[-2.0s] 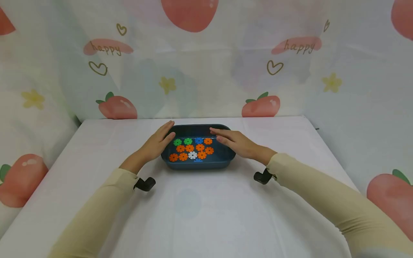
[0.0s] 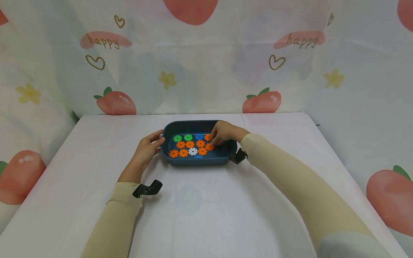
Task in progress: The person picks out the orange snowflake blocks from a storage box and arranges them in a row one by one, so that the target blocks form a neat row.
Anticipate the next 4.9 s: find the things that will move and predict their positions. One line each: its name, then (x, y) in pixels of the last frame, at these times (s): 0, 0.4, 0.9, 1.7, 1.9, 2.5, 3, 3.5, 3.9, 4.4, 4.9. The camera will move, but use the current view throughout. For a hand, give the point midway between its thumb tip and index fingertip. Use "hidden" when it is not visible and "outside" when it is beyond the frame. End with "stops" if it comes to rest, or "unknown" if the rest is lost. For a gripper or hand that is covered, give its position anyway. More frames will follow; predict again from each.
orange snowflake block: (210, 147) (209, 147) (209, 146) (208, 146) (208, 146) (209, 146) (210, 144) (215, 140) (219, 135) (226, 131) (234, 127)
right hand: (217, 143) (218, 145) (217, 146) (217, 146) (217, 146) (217, 146) (218, 144) (222, 138) (227, 133) (234, 129) (242, 125)

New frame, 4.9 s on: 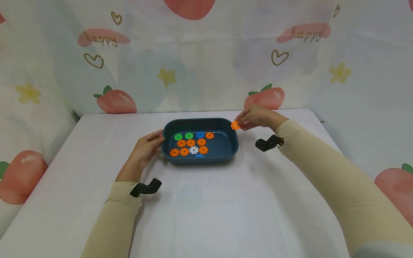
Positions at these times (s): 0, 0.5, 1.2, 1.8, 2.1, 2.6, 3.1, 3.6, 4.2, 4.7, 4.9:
orange snowflake block: (236, 125) (242, 125) (245, 132) stops
right hand: (243, 123) (250, 123) (254, 129) (257, 131) (257, 131) (247, 122) (229, 123) (219, 126) (218, 131) stops

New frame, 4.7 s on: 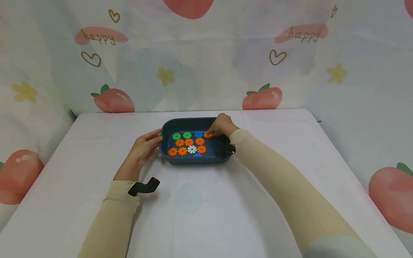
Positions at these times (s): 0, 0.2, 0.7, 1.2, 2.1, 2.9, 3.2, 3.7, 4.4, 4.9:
orange snowflake block: (208, 135) (208, 135) (208, 135) (208, 135) (207, 135) (208, 136) (209, 135) (210, 134) (214, 134) (226, 128)
right hand: (218, 130) (218, 131) (215, 133) (215, 133) (215, 133) (216, 133) (216, 132) (218, 131) (222, 132) (234, 126)

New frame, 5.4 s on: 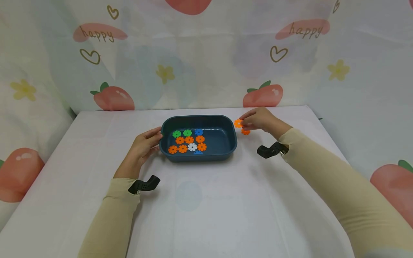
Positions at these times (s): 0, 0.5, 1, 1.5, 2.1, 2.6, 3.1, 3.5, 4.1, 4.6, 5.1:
orange snowflake block: (238, 123) (250, 122) (254, 127) (255, 130) stops
right hand: (247, 121) (258, 120) (262, 124) (264, 127) (265, 129) (262, 125) (242, 123) (235, 125) (219, 134) (212, 142) (210, 144)

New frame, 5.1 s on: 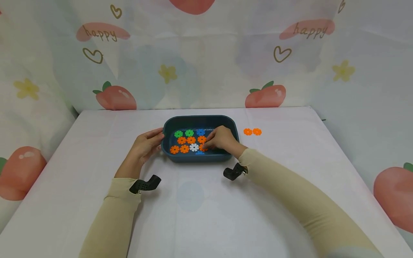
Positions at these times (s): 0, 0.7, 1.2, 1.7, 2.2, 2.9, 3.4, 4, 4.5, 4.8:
orange snowflake block: (203, 148) (202, 147) (203, 147) (203, 147) (206, 147) (206, 147) (209, 145) (211, 144) (213, 142) (216, 139)
right hand: (212, 144) (210, 146) (211, 145) (211, 146) (214, 144) (214, 146) (217, 144) (218, 142) (220, 139) (223, 136)

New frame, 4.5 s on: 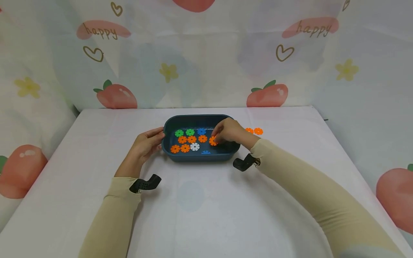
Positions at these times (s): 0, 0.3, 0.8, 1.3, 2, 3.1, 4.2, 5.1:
orange snowflake block: (214, 141) (217, 139) (223, 131) (233, 127) (244, 124) (264, 127) (270, 131) (270, 131)
right hand: (221, 138) (224, 136) (230, 129) (241, 125) (252, 121) (272, 123) (269, 122) (222, 123)

